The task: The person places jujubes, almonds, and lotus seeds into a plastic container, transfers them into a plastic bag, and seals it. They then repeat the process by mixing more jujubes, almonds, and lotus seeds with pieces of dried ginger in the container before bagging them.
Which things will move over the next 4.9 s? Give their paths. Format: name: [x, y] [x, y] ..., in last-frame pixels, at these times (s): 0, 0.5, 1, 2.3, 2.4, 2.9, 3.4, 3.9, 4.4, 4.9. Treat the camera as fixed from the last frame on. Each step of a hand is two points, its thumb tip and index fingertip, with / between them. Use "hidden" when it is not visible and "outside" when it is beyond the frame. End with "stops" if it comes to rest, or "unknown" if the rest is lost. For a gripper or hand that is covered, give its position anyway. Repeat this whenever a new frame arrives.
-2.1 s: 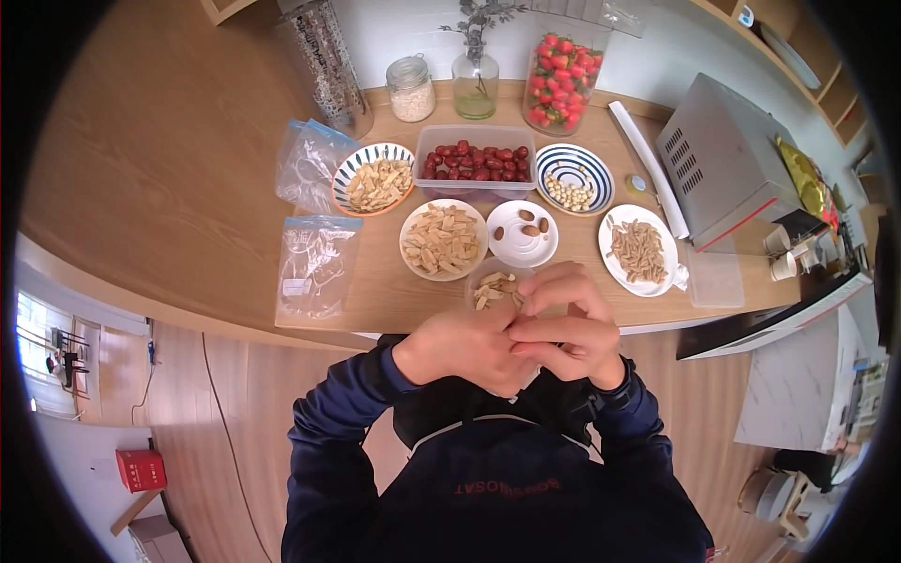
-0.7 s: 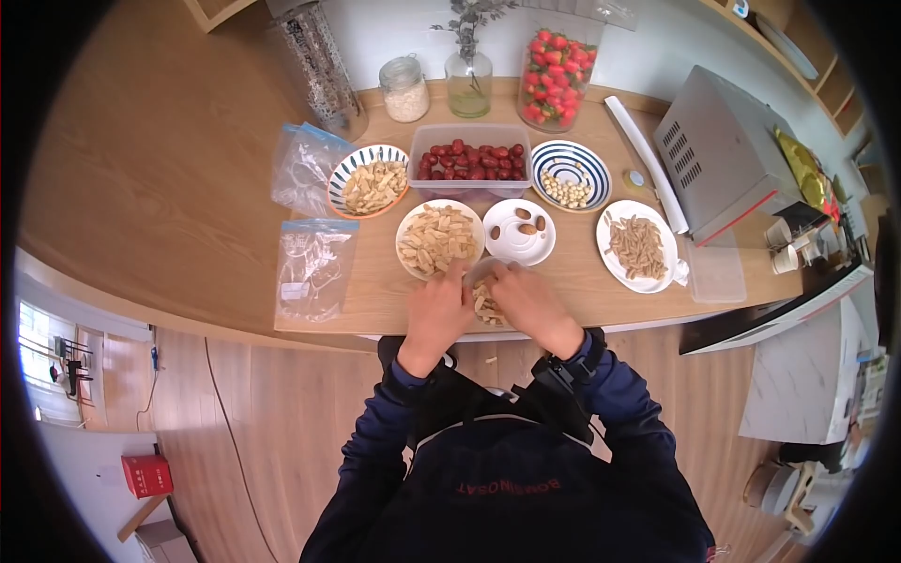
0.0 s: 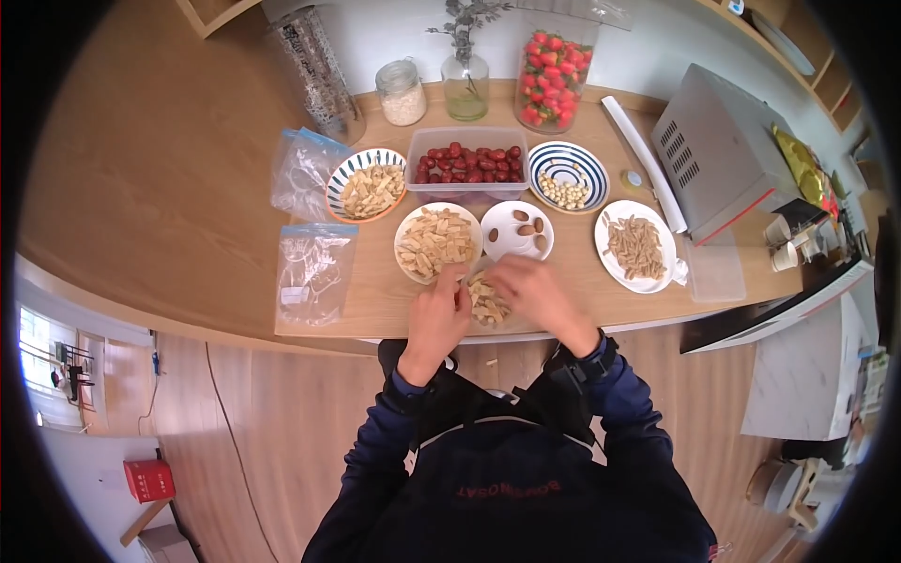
left hand: [462, 292]/[463, 272] [460, 293]/[457, 273] [486, 287]/[480, 265] [455, 274]/[446, 260] [461, 287]/[455, 274] [461, 289]/[457, 276] [458, 289]/[451, 274] [441, 258]/[437, 246] [459, 282]/[458, 270] [478, 284]/[472, 274]
right hand: [502, 283]/[493, 269] [497, 294]/[490, 281] [497, 288]/[493, 270] [503, 299]/[493, 286] [496, 301]/[483, 292] [493, 296]/[486, 291] [491, 298]/[481, 284] [495, 274]/[489, 257] [497, 297]/[490, 294] [495, 282]/[490, 280]

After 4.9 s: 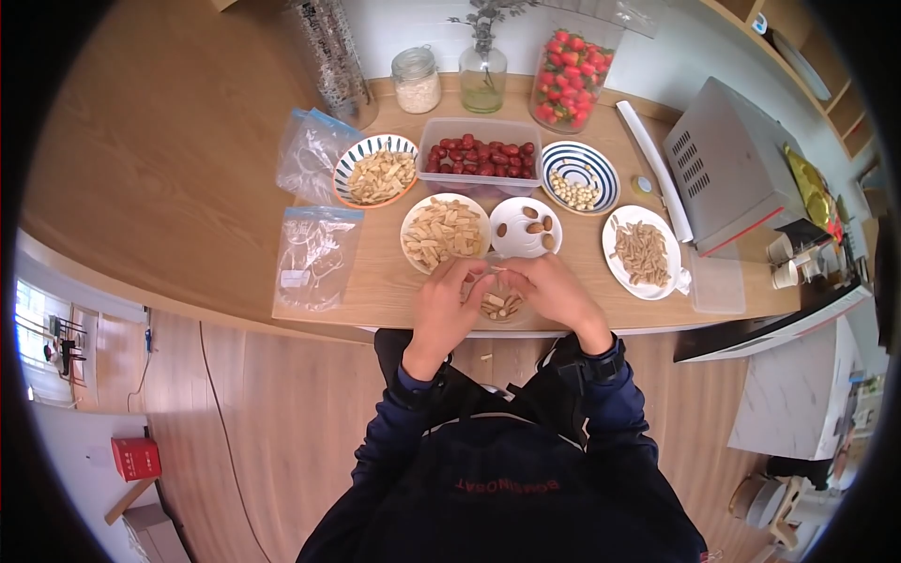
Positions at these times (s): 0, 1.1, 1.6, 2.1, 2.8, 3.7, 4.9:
few white lotus seeds: hidden hidden hidden [547, 274] [564, 284] [567, 286] [556, 292]
left hand: [486, 278]/[481, 268] [479, 271]/[475, 261] [479, 286]/[477, 275] [513, 300]/[510, 300] [513, 314]/[515, 313] [500, 295]/[507, 286] [510, 281]/[512, 275]
right hand: [503, 277]/[498, 275] [499, 270]/[498, 258] [502, 287]/[500, 284] [552, 280]/[547, 269] [565, 291]/[563, 280] [569, 293]/[568, 284] [557, 297]/[556, 288]

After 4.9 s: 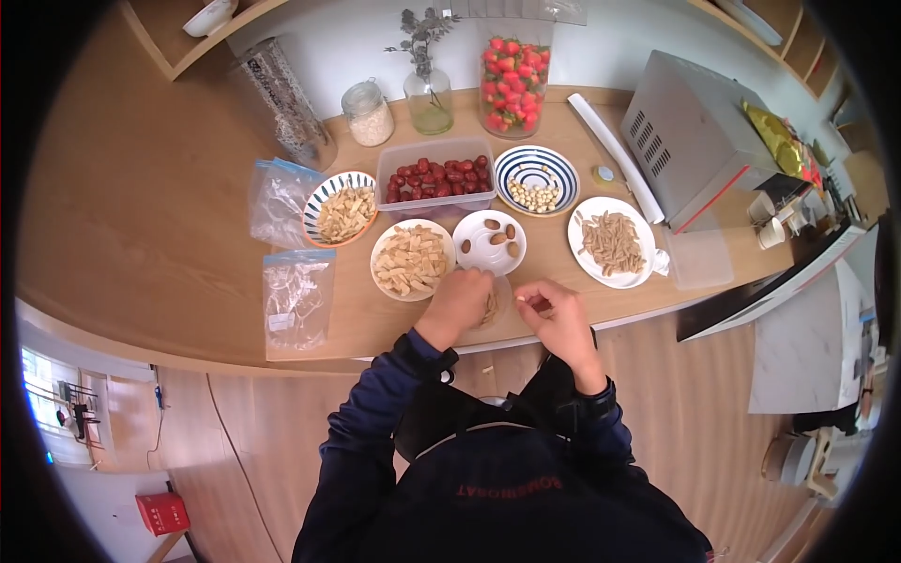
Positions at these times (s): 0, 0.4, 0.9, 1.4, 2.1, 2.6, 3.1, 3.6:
small clear round plastic container: [481, 300] [481, 300] [481, 300] [481, 300] [604, 243] [622, 229] [554, 273] [462, 299]
few white lotus seeds: [521, 298] [513, 281] [513, 263] hidden hidden hidden hidden hidden
small bunch of brown dried root sticks: [490, 305] [490, 305] [490, 305] [490, 305] [607, 256] [604, 241] stops
left hand: [480, 294]/[481, 288] [488, 297]/[481, 288] [491, 300]/[492, 288] [441, 297]/[434, 293] [445, 296]/[438, 280] [454, 301]/[448, 287] [445, 309]/[438, 299] [437, 311]/[426, 293]
right hand: [522, 304]/[520, 295] [525, 283]/[513, 273] [519, 238]/[512, 250] [509, 199]/[518, 193] [638, 231]/[617, 229] [615, 255]/[647, 225] [589, 265]/[582, 261] [508, 281]/[507, 284]

